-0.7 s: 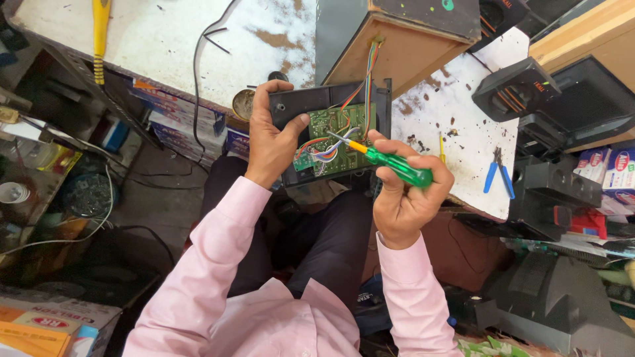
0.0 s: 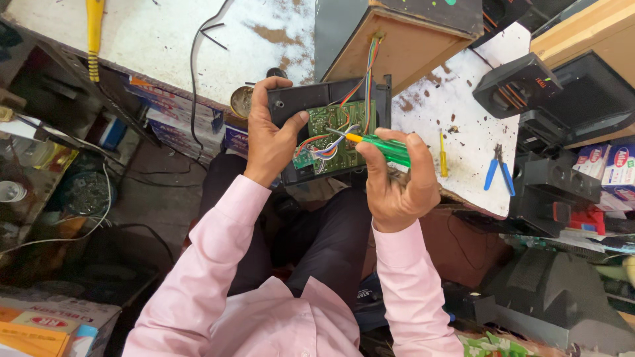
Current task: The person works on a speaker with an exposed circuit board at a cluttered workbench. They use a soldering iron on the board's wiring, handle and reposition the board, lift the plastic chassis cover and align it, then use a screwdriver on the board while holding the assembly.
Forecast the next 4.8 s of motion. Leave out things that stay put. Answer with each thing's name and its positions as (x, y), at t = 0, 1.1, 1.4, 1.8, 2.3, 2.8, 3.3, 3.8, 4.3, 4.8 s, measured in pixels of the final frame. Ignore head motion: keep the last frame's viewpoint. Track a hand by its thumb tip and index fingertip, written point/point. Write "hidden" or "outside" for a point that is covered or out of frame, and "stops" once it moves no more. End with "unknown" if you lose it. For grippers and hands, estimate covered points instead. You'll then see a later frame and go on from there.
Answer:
green-handled screwdriver: (379, 147) (368, 145) (367, 141) (372, 147) (369, 144) (370, 148) (369, 145) (370, 150) (369, 144) (369, 142)
right hand: (366, 146)/(417, 136) (374, 150)/(401, 145) (377, 146)/(404, 141) (386, 147)/(412, 147) (380, 150)/(405, 153) (382, 153)/(408, 151) (379, 155)/(408, 152) (376, 152)/(404, 153) (378, 153)/(405, 149) (383, 149)/(408, 143)

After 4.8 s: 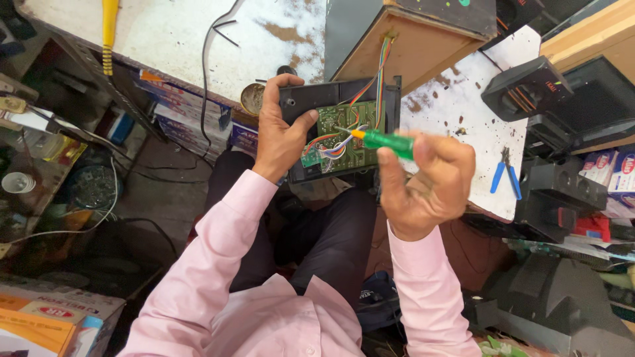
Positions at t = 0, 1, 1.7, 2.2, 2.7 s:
green-handled screwdriver: (377, 140) (376, 140) (378, 148) (375, 144) (501, 194)
right hand: (391, 147)/(417, 142) (390, 147)/(414, 143) (384, 145)/(412, 144) (370, 152)/(413, 142) (523, 189)/(575, 168)

